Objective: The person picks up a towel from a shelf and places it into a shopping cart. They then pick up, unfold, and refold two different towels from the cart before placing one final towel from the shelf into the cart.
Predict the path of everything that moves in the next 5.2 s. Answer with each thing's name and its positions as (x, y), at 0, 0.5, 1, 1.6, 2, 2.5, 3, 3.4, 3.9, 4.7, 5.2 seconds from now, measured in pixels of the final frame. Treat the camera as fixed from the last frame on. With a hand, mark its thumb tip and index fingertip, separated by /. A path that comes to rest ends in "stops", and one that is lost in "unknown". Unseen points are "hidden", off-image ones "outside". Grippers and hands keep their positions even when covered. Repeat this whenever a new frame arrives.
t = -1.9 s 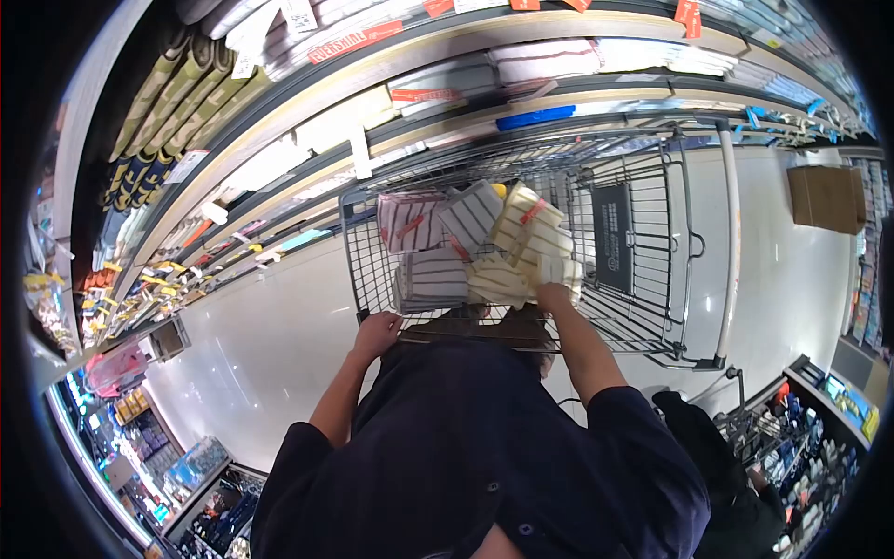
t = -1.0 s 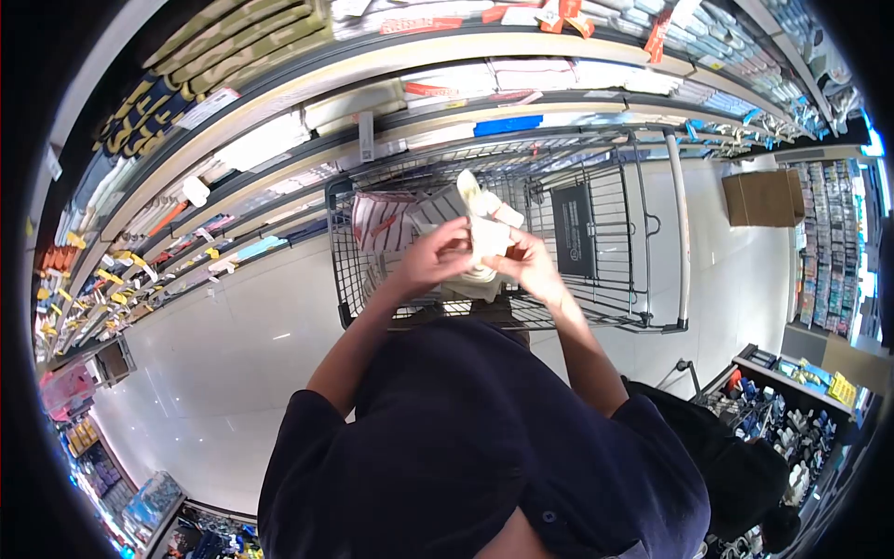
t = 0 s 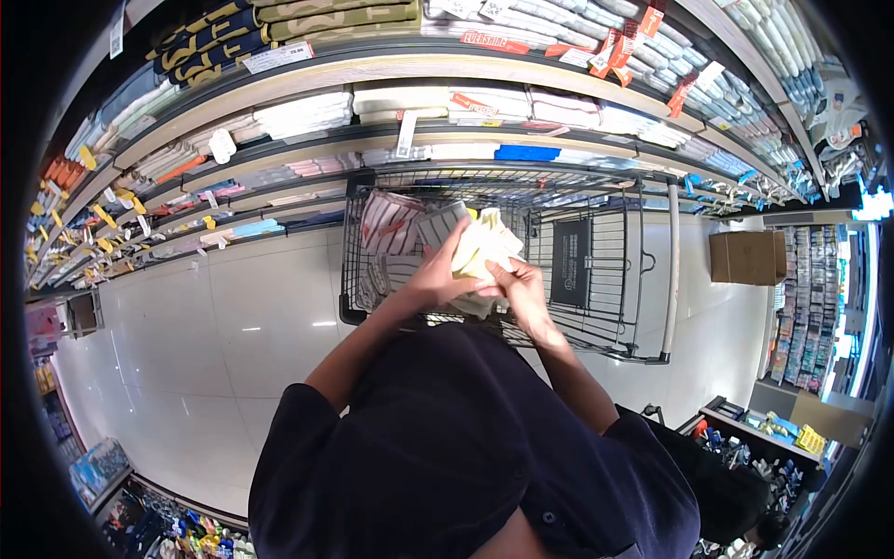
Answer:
cream towel with yellow stripes: (483, 250) (476, 263) (474, 271) (484, 282) (487, 278) (493, 283) (492, 279) (490, 283) (497, 262) (494, 253) (492, 243)
left hand: (484, 290)/(477, 227) (468, 267)/(478, 234) (468, 268)/(477, 245) (469, 269)/(473, 262) (469, 277)/(477, 268) (470, 295)/(501, 274) (466, 298)/(503, 272) (478, 290)/(489, 279) (427, 275)/(419, 272) (401, 236)/(403, 231) (394, 239)/(396, 234)
right hand: (487, 265)/(480, 260) (502, 254)/(515, 227) (488, 267)/(498, 257) (517, 267)/(520, 261) (514, 267)/(518, 255) (514, 276)/(522, 263) (506, 280)/(513, 263) (508, 278)/(510, 274) (577, 247)/(581, 248) (606, 236)/(612, 231) (597, 237)/(603, 231)

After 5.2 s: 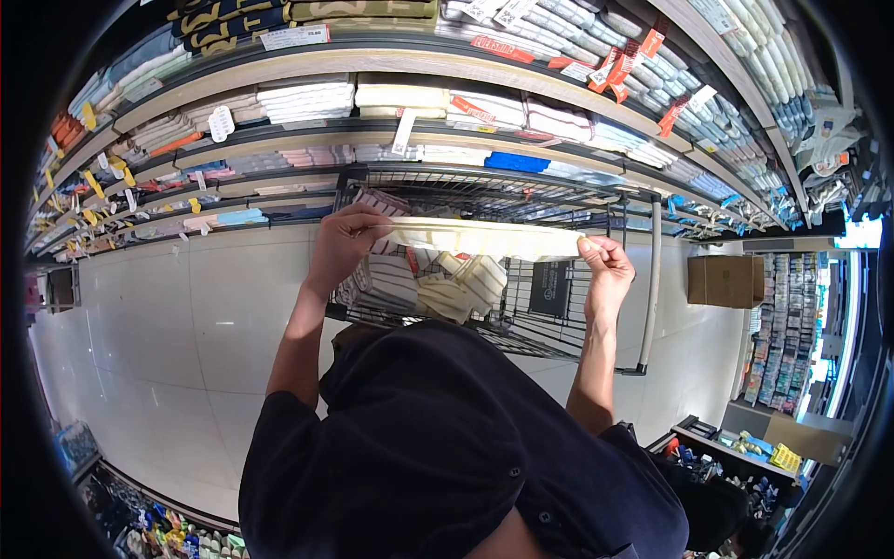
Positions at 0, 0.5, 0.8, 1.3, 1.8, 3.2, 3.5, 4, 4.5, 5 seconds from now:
cream towel with yellow stripes: (482, 240) (482, 252) (474, 242) (415, 287) (446, 261) (436, 255) (438, 253) (434, 257) (440, 252) (488, 247)
left hand: (386, 229)/(388, 224) (384, 226)/(384, 222) (372, 213)/(376, 206) (346, 325)/(351, 318) (365, 238)/(371, 233) (399, 222)/(396, 217) (402, 218)/(403, 212) (395, 229)/(396, 225) (402, 228)/(401, 224) (410, 225)/(411, 224)
right hand: (584, 243)/(590, 237) (582, 243)/(587, 238) (578, 247)/(586, 240) (485, 320)/(485, 314) (520, 267)/(523, 262) (478, 261)/(482, 258) (480, 245)/(479, 245) (470, 253)/(472, 253) (481, 248)/(483, 244) (555, 265)/(559, 258)

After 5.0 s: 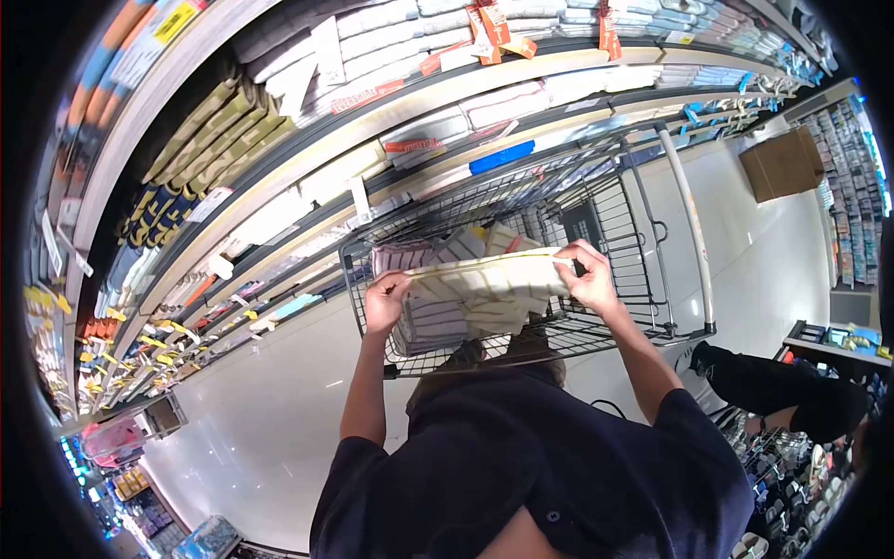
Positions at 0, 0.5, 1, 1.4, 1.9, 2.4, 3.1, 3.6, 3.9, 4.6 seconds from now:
cream towel with yellow stripes: (485, 274) (469, 289) (417, 249) (420, 296) (427, 301) (416, 306) (411, 264) (458, 254) (451, 261) (390, 257)
left hand: (408, 282)/(409, 280) (391, 291)/(390, 283) (407, 278)/(403, 270) (425, 291)/(409, 275) (419, 309)/(397, 287) (408, 323)/(379, 296) (403, 286)/(401, 248) (466, 268)/(440, 220) (443, 267)/(423, 223) (344, 291)/(344, 272)
right hand: (561, 265)/(561, 257) (545, 286)/(552, 279) (396, 276)/(394, 255) (430, 393)/(416, 380) (347, 305)/(356, 283) (347, 303)/(358, 282) (401, 264)/(399, 230) (469, 231)/(433, 219) (470, 226)/(424, 225) (439, 211)/(398, 227)

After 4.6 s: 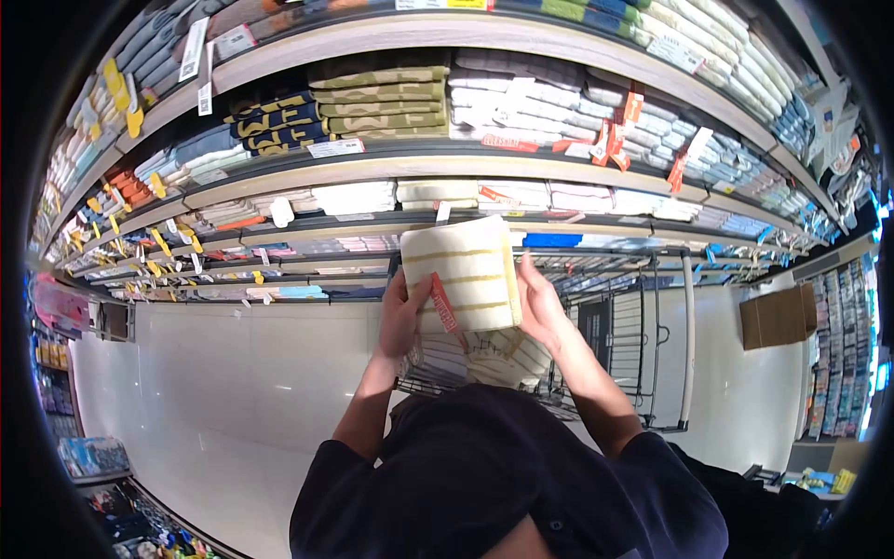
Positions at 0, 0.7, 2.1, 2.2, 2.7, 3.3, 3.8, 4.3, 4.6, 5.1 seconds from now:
cream towel with yellow stripes: (461, 275) (481, 275) (449, 195) (452, 196) (455, 195) (438, 191) stops
left hand: (428, 279)/(431, 266) (447, 276)/(450, 264) (421, 168)/(419, 158) (422, 167)/(420, 158) (423, 177)/(423, 178) (392, 339)/(375, 316) (401, 297)/(395, 302) (403, 298)/(395, 304) (412, 296)/(403, 302) (412, 301)/(408, 301)
right hand: (533, 251)/(493, 251) (518, 295)/(510, 277) (462, 157)/(465, 152) (468, 160)/(471, 155) (474, 164)/(478, 155) (601, 362)/(606, 350) (638, 360)/(651, 356) (639, 351)/(647, 360) (643, 349)/(650, 357) (649, 347)/(654, 353)

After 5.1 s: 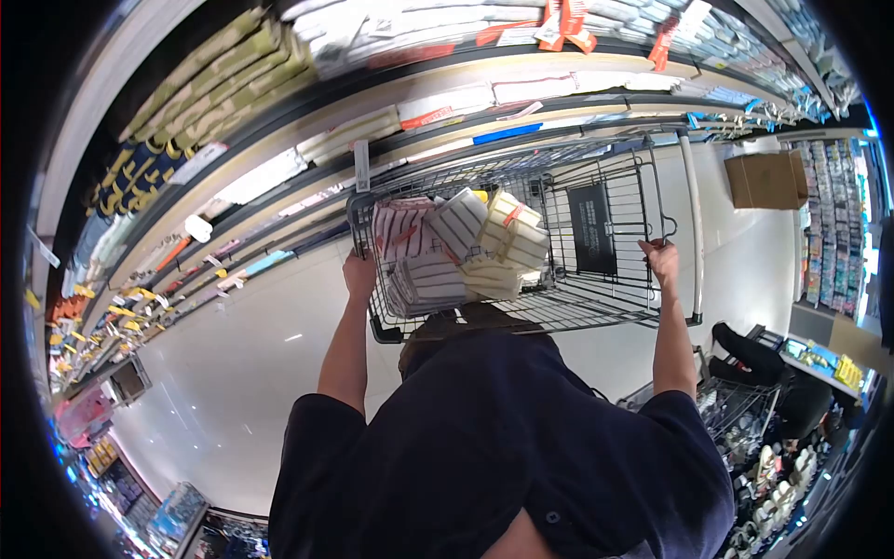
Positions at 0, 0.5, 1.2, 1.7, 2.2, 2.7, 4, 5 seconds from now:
gray striped towel: (457, 224) (457, 224) (457, 224) (457, 224) (457, 224) (452, 229) (465, 259) (479, 251)
wire shopping cart: (525, 239) (531, 236) (519, 245) (520, 244) (530, 244) (526, 233) (528, 237) (568, 255)
left hand: (368, 247)/(365, 247) (367, 251)/(363, 246) (369, 248)/(367, 252) (369, 249)/(368, 252) (370, 250)/(369, 245) (369, 250)/(364, 244) (369, 256)/(354, 247) (482, 244)/(494, 246)
right hand: (643, 241)/(649, 246) (644, 236)/(645, 241) (641, 236)/(653, 245) (643, 238)/(660, 237) (518, 218)/(522, 200) (460, 215)/(469, 194) (504, 237)/(496, 231) (540, 256)/(543, 229)

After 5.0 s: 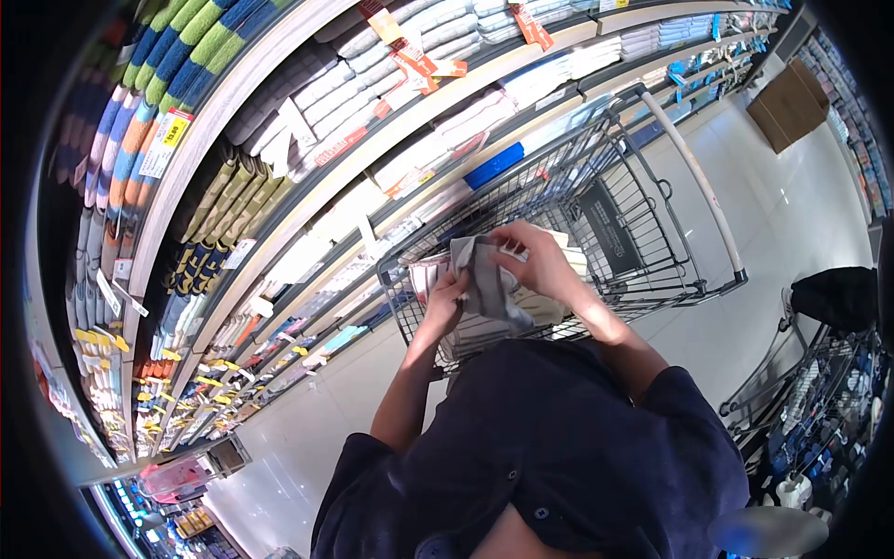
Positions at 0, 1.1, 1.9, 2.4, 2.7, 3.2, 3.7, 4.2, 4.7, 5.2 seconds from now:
gray striped towel: (485, 279) (463, 285) (459, 280) (463, 267) (486, 265) (481, 262) (485, 262) (485, 261) (487, 263) (453, 251)
left hand: (462, 269)/(478, 268) (433, 260)/(434, 251) (440, 263)/(449, 259) (413, 248)/(417, 241) (407, 250)/(406, 239) (404, 251)/(407, 242) (397, 248)/(393, 242) (391, 249)/(384, 241) (388, 249)/(379, 239) (388, 222)/(382, 217)
right hand: (498, 261)/(496, 237) (466, 265)/(464, 248) (496, 273)/(488, 260) (538, 269)/(533, 261) (558, 237)/(555, 232) (564, 250)/(567, 241) (570, 243)/(576, 236) (573, 243)/(580, 237) (577, 238)/(583, 232) (512, 297)/(511, 285)

